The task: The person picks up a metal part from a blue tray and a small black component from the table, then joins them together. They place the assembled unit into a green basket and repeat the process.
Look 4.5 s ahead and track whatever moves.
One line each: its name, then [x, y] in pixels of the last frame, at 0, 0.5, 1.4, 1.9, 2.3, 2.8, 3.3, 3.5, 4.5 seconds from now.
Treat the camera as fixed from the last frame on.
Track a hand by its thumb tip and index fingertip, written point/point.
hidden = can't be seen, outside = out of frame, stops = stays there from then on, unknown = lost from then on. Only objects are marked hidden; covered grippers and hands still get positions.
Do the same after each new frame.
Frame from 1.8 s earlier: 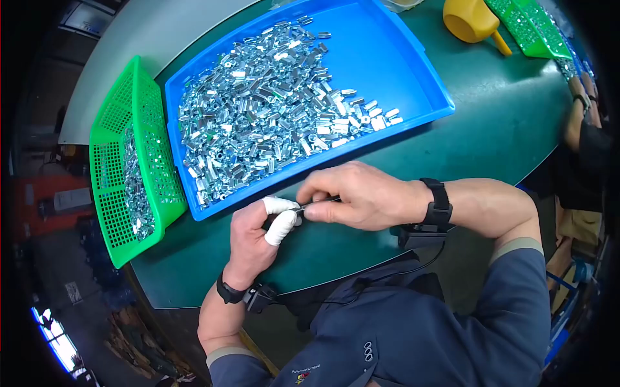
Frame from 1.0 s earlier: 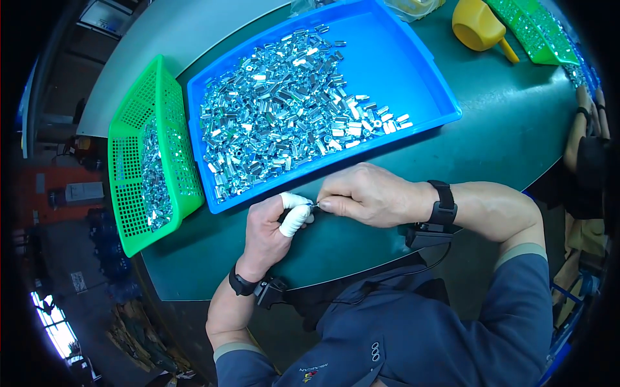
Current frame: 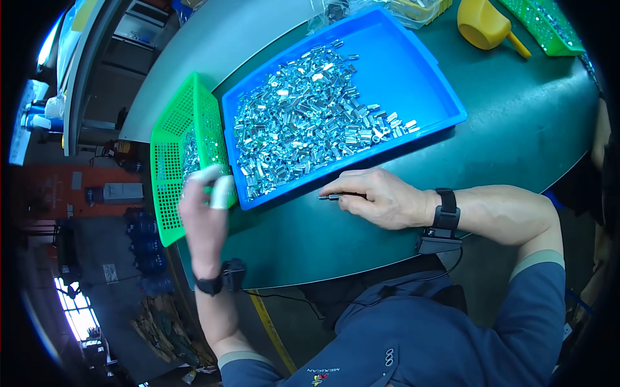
thin black threaded rod tool: [339, 196] [334, 199] [332, 202] [334, 203] [332, 206] [331, 204] [329, 203] [341, 202] [357, 196]
silver hex coupling nut: hidden [294, 170] [315, 206] [318, 207] [316, 209] [313, 207] [314, 205] [326, 202] [340, 201]
left hand: [227, 178]/[218, 171] [289, 175]/[281, 170] [313, 209]/[310, 200] [320, 214]/[311, 195] [323, 213]/[311, 185] [324, 213]/[313, 187] [322, 211]/[312, 186] [334, 209]/[325, 185] [344, 208]/[337, 201]
right hand: [340, 201]/[332, 199] [338, 205]/[330, 193] [338, 200]/[338, 199] [337, 202]/[342, 201] [336, 205]/[339, 205] [335, 202]/[336, 204] [333, 203]/[335, 205] [347, 199]/[346, 203] [354, 184]/[354, 191]

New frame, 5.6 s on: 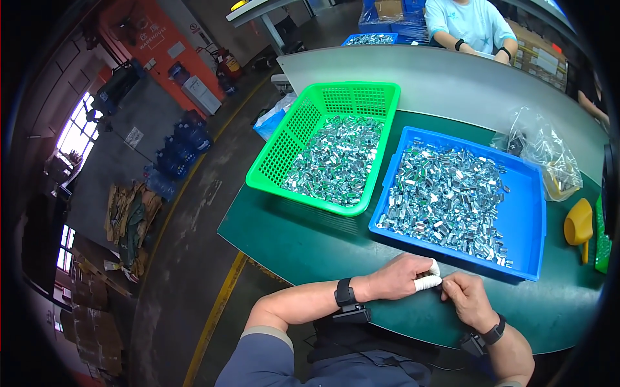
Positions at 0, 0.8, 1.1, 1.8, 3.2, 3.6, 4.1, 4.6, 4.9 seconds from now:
left hand: [436, 280]/[431, 277] [437, 279]/[432, 276] [437, 279]/[432, 276] [436, 280]/[432, 275] [432, 277]/[429, 275] [421, 270]/[419, 267] [388, 194]/[390, 177] [411, 218]/[413, 210] [416, 236]/[419, 227]
right hand: [441, 290]/[441, 289] [442, 287]/[443, 287] [443, 283]/[443, 287] [443, 282]/[441, 281] [441, 284]/[442, 278] [444, 280]/[441, 277] [443, 281]/[439, 270] [441, 284]/[437, 272] [444, 280]/[443, 268]

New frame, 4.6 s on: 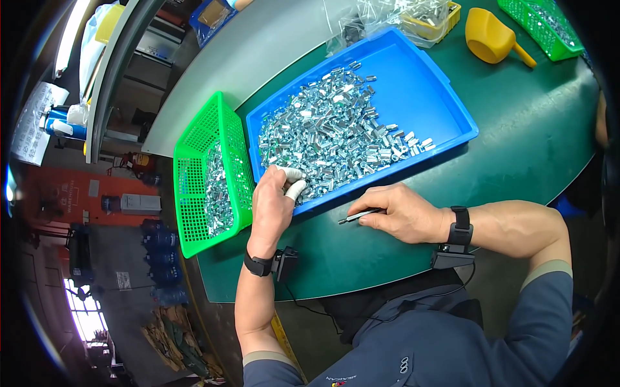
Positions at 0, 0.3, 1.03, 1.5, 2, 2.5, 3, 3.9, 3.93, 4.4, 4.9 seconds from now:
thin black threaded rod tool: [360, 215] [358, 210] [356, 215] [359, 221] [360, 220] [358, 217] [357, 219] [352, 227] [349, 224] stops
left hand: [303, 184]/[297, 178] [309, 199]/[302, 192] [345, 227]/[338, 218] [351, 231]/[347, 219] [355, 229]/[350, 204] [352, 225]/[341, 198] [349, 233]/[340, 206] [342, 231]/[340, 218] [340, 231]/[339, 221] [342, 224]/[338, 217] [343, 222]/[347, 221]
right hand: [364, 222]/[354, 214] [364, 218]/[353, 208] [362, 217]/[359, 210] [362, 218]/[374, 218] [360, 214]/[375, 216] [361, 211]/[371, 214] [359, 215]/[366, 218] [356, 221]/[362, 224] [353, 222]/[360, 224] [350, 217]/[361, 222] [352, 225]/[358, 221]

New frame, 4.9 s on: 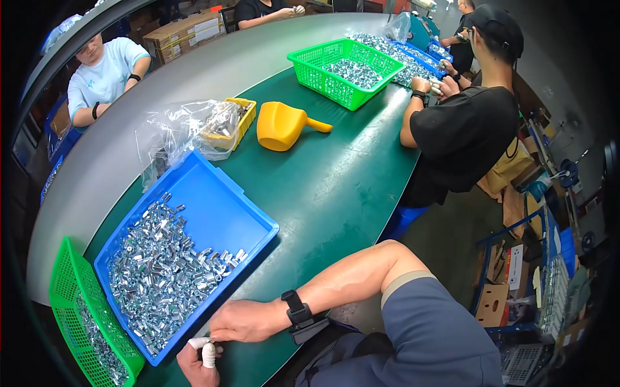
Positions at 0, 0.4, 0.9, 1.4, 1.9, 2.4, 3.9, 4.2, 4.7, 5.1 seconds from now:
silver hex coupling nut: [208, 342] [209, 342] [210, 341] [207, 341] [206, 341] [206, 341] [202, 336] [196, 342] hidden hidden
left hand: [208, 342]/[211, 340] [207, 341]/[210, 339] [207, 341]/[209, 338] [206, 340]/[210, 337] [206, 340]/[210, 337] [205, 340]/[207, 338] [201, 337]/[203, 338] [194, 344]/[197, 343] [123, 339]/[114, 336] [181, 312]/[169, 306]

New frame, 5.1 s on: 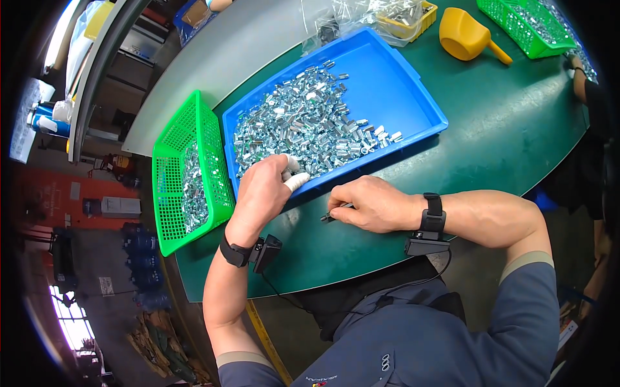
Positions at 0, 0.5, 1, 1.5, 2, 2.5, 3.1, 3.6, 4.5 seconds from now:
thin black threaded rod tool: [336, 212] [330, 202] [329, 200] [327, 205] [336, 211] [334, 206] [341, 199] [332, 210] [340, 210]
silver hex coupling nut: hidden [293, 171] [302, 203] [309, 212] [316, 217] [320, 209] [331, 201] [322, 213] [329, 212]
left hand: [303, 176]/[292, 167] [292, 178]/[291, 171] [295, 208]/[292, 199] [303, 218]/[299, 209] [316, 224]/[310, 214] [327, 221]/[317, 196] [330, 218]/[325, 199] [326, 221]/[322, 207] [328, 215]/[327, 211]
right hand: [337, 214]/[336, 210] [334, 206]/[328, 201] [334, 204]/[325, 196] [334, 206]/[326, 200] [335, 214]/[337, 213] [337, 209]/[337, 208] [344, 201]/[343, 205] [336, 203]/[338, 209] [343, 211]/[343, 205]

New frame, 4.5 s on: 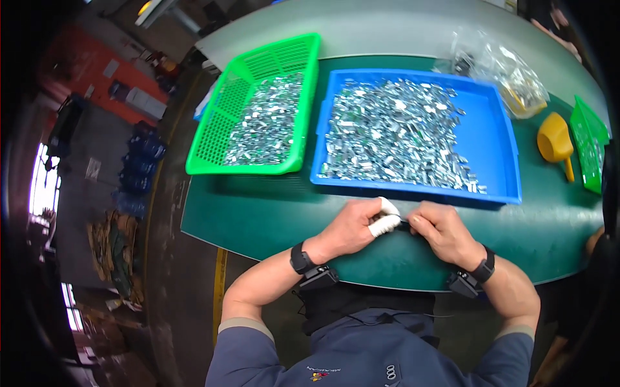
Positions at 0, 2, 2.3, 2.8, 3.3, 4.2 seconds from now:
left hand: [394, 221]/[393, 217] [396, 226]/[397, 219] [394, 225]/[393, 218] [387, 222]/[388, 221] [385, 216]/[381, 223] [347, 167]/[352, 154]

